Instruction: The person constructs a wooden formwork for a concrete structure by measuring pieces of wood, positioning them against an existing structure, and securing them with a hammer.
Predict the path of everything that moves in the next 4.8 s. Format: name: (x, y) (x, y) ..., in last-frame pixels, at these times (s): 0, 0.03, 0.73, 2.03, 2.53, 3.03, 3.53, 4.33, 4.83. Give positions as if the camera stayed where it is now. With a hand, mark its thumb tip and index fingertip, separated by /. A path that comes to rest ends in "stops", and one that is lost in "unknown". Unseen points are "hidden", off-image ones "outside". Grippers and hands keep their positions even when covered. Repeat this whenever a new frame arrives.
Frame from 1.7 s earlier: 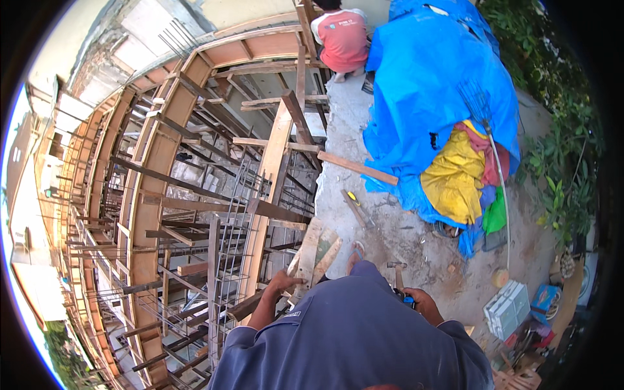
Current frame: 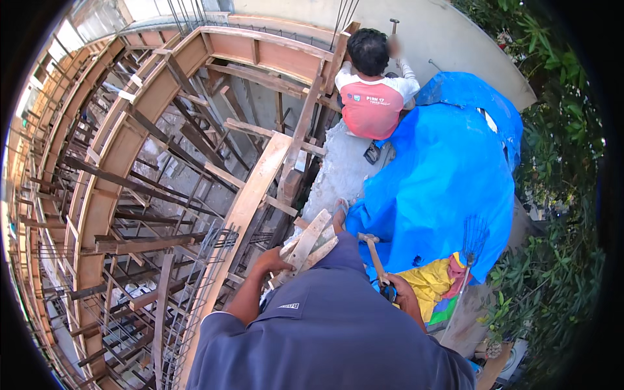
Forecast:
wooden-handled hammer: (375, 258) (376, 254) (386, 201) (383, 166) (383, 158) (383, 164) (378, 167) (375, 161) (370, 167)
blue and black tape measure: (387, 292) (388, 287) hidden (392, 191) (393, 185) (394, 188) (386, 191) (374, 177) (373, 185)
bundle of short wood offcuts: (308, 246) (310, 245) (334, 208) (298, 158) (306, 153) (307, 156) (320, 159) (343, 181) (343, 185)
left hand: (294, 270)/(283, 254) (295, 268)/(284, 253) (331, 219)/(313, 211) (304, 154)/(299, 161) (308, 145)/(301, 152) (312, 148)/(304, 156) (329, 148)/(319, 156) (352, 171)/(341, 177) (350, 177)/(336, 180)
right hand: (385, 274)/(380, 279) (386, 270)/(382, 275) (396, 208)/(393, 215) (384, 175)/(381, 182) (384, 166)/(381, 172) (384, 171)/(382, 177) (380, 173)/(376, 178) (375, 164)/(372, 167) (372, 171)/(368, 175)

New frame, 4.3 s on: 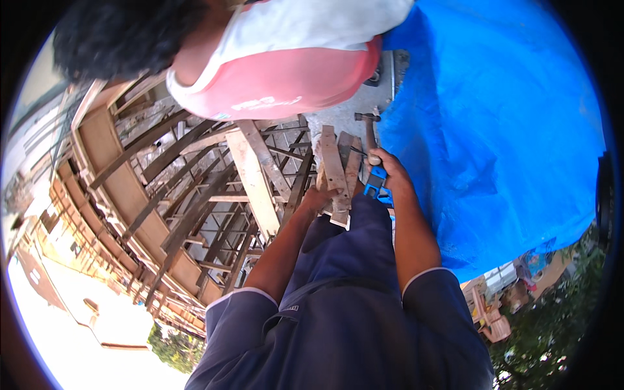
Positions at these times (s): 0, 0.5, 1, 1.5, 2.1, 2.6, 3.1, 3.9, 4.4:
wooden-handled hammer: (371, 138) (365, 154) (370, 164) (373, 155) (350, 166) (319, 188) (278, 188) (251, 124) (169, 64)
blue and black tape measure: (375, 183) (377, 200) (391, 222) (387, 218) (359, 228) (300, 256) (264, 265) (244, 253) (161, 202)
bundle of short wood offcuts: (338, 173) (339, 171) (352, 151) (354, 112) stops
narrow pale wood strip: (332, 164) (321, 166) (315, 155) (319, 113) (245, 151) (245, 151) (245, 151) hidden hidden
left hand: (338, 189)/(330, 189) (341, 188)/(328, 186) (360, 166)/(355, 160) (382, 135)/(381, 138) (348, 205)/(369, 214) (288, 245)/(310, 249) (243, 260)/(269, 251) (225, 248)/(248, 242) (150, 213)/(173, 197)
right hand: (371, 148)/(369, 154) (370, 169)/(367, 173) (383, 192)/(379, 192) (384, 188)/(382, 185) (363, 196)/(354, 193) (342, 223)/(339, 215) (325, 224)/(330, 207) (280, 131)/(302, 127) (183, 104)/(193, 97)

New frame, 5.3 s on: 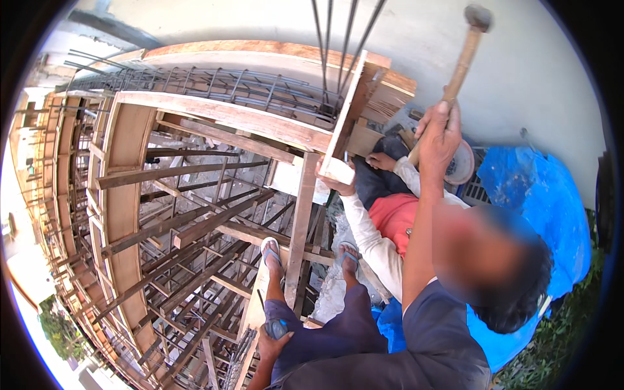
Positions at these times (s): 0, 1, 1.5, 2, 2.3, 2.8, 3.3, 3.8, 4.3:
wooden-handled hammer: (453, 86) (501, 82) (409, 101) (399, 112) (405, 98) (400, 114) (403, 108) (389, 113) (416, 134)
blue and black tape measure: (276, 329) (270, 328) (271, 320) (273, 318) (272, 318) (270, 316) (267, 318) (265, 329) (282, 322)
left hand: (292, 335)/(269, 325) (288, 331)/(258, 324) (287, 325)/(260, 320) (287, 324)/(262, 317) (286, 323)/(260, 316) (285, 322)/(261, 315) (283, 320)/(257, 315) (281, 330)/(261, 325) (297, 328)/(268, 322)
right hand: (434, 103)/(427, 98) (464, 84)/(457, 82) (411, 110)/(402, 129) (398, 121)/(391, 139) (407, 107)/(397, 128) (400, 119)/(390, 140) (402, 115)/(397, 126) (390, 117)/(382, 139) (412, 140)/(405, 161)

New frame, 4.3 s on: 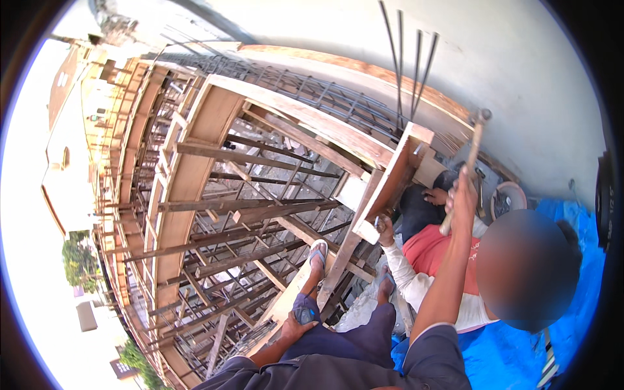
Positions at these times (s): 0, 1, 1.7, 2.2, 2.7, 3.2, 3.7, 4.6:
wooden-handled hammer: (470, 164) (345, 301) (317, 297) (315, 300) (351, 342) (375, 327) (387, 328) (390, 327)
blue and black tape measure: (305, 314) (327, 322) (311, 318) (293, 305) (296, 297) (344, 304) (377, 280) (400, 268)
left hand: (317, 323)/(292, 311) (332, 320)/(335, 314) (311, 312)/(315, 304) (296, 304)/(298, 293) (304, 290)/(310, 283) (352, 302)/(352, 294) (382, 284)/(379, 269) (399, 278)/(400, 258)
right hand: (466, 168)/(457, 188) (348, 308)/(355, 308) (319, 308)/(324, 304) (309, 299)/(316, 298) (346, 333)/(350, 336) (369, 322)/(375, 318) (373, 335)/(374, 335) (417, 316)/(427, 313)

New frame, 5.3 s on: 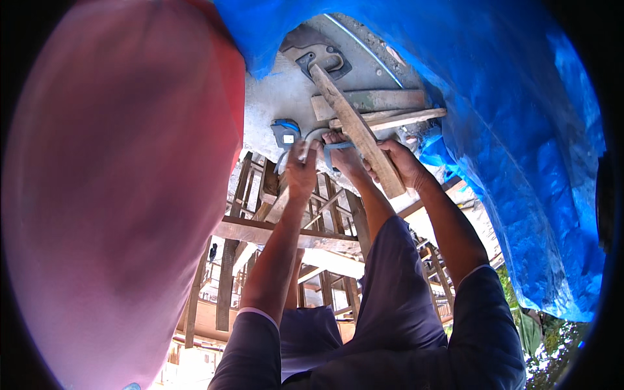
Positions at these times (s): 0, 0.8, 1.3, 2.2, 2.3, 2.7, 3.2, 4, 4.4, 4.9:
narrow pale wood strip: (357, 130) (370, 96) hidden hidden hidden hidden hidden hidden hidden hidden
small handful of nails: hidden hidden hidden hidden hidden hidden hidden outside outside (236, 3)
left hand: (314, 146)/(303, 140) (230, 315)/(223, 300) (197, 348)/(147, 343) (165, 347)/(153, 338) (165, 343)/(152, 338) (159, 327)/(145, 329) (152, 315)/(135, 320) (146, 314)/(125, 320) (148, 320)/(124, 325) (181, 350)/(152, 363)
right hand: (379, 143)/(365, 159) (352, 148)/(356, 125) (288, 113)/(291, 78) outside outside outside (177, 1)/(187, 3) outside outside outside/(229, 7)

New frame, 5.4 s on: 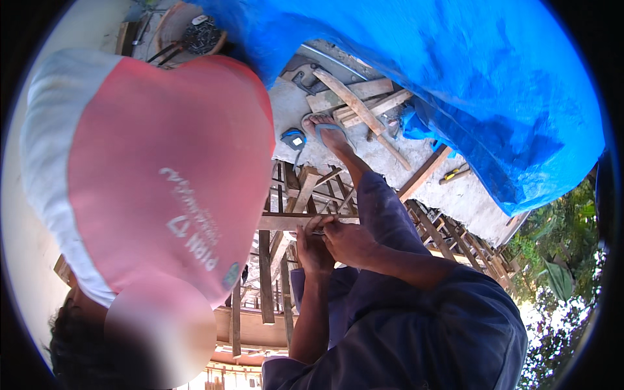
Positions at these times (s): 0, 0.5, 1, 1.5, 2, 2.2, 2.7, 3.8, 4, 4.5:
wooden-handled hammer: (390, 149) (390, 149) (390, 149) (390, 149) (390, 149) (384, 144) (388, 152) (427, 158) (410, 166) (326, 243)
green-stained flat wood board: (351, 95) (351, 95) (351, 95) (362, 77) (334, 157) (325, 188) (310, 241) (290, 336) (280, 340) (161, 309)
small handful of nails: (318, 230) (303, 197) (325, 219) (334, 206) hidden hidden hidden hidden hidden hidden
left hand: (299, 228)/(318, 221) (294, 190)/(305, 196) (322, 211)/(328, 220) (336, 202)/(340, 211) (343, 189)/(347, 191) (331, 213)/(333, 215) (316, 265)/(320, 268) (313, 331)/(319, 324) (313, 327)/(317, 320) (190, 315)/(190, 303)
right hand: (325, 236)/(329, 224) (350, 168)/(348, 161) (367, 96)/(366, 87) (386, 98)/(393, 89) (359, 156)/(356, 160) (389, 149)/(391, 147) (384, 155)/(391, 151) (452, 176)/(453, 170) (450, 175)/(447, 164) (356, 252)/(351, 238)

